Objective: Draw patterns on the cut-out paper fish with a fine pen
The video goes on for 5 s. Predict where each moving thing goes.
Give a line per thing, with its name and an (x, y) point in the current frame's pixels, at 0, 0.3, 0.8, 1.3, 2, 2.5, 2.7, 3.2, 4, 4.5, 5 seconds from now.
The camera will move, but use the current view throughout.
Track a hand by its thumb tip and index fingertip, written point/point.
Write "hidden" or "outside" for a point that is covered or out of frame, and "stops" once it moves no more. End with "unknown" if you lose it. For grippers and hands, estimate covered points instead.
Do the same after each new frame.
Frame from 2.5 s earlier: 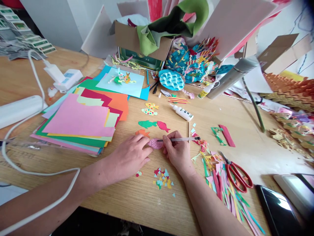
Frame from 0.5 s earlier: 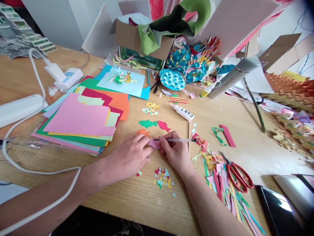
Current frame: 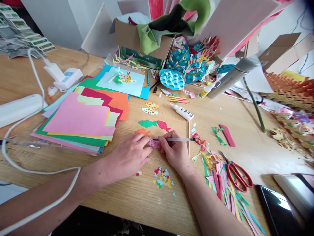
right hand: (158, 136)/(161, 141) (158, 136)/(161, 141) (158, 137)/(161, 141) (162, 136)/(165, 143) (162, 136)/(165, 142) (162, 136)/(165, 142) (163, 136)/(165, 142) (165, 137)/(169, 143) (165, 139)/(168, 145) stops

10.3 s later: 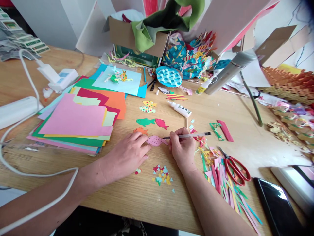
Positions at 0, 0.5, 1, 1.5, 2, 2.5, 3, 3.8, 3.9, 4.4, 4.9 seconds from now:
fine pen with clear barrel: (186, 136) (183, 134) (183, 135) (182, 135) (181, 134) (181, 135) (181, 135) (182, 136) (182, 136) (181, 136) (200, 147)
right hand: (171, 132)/(173, 139) (170, 133)/(172, 138) (170, 133)/(172, 139) (167, 132)/(169, 138) (166, 132)/(169, 138) (168, 134)/(170, 139) (167, 134)/(169, 139) (168, 136)/(170, 142) (167, 136)/(170, 141) (167, 135)/(169, 141) (191, 127)/(184, 126)

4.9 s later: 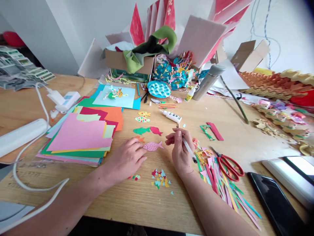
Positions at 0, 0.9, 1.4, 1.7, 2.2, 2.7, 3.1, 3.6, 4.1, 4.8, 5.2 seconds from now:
fine pen with clear barrel: (188, 147) (170, 141) (168, 141) (167, 143) (168, 143) (172, 143) (171, 144) (170, 145) (167, 146) (167, 141) (166, 142)
pink dotted paper fish: (153, 146) (152, 147) (152, 147) (152, 147) (151, 146) (149, 139) (148, 142) (147, 144) (150, 152) stops
left hand: (146, 155)/(148, 154) (142, 151)/(143, 153) (143, 150)/(144, 153) (142, 150)/(142, 153) (142, 149)/(143, 152) (138, 140)/(137, 130) (142, 141)/(142, 143) (144, 143)/(143, 146) (137, 150)/(144, 153) (139, 154)/(145, 158) (140, 156)/(147, 158)
right hand: (178, 131)/(173, 131) (163, 141)/(162, 135) (162, 144)/(160, 137) (163, 143)/(159, 138) (161, 141)/(160, 136) (163, 136)/(163, 132) (160, 139)/(161, 134) (154, 146)/(160, 136) (157, 146)/(158, 140) (153, 145)/(158, 149) (156, 144)/(158, 150)

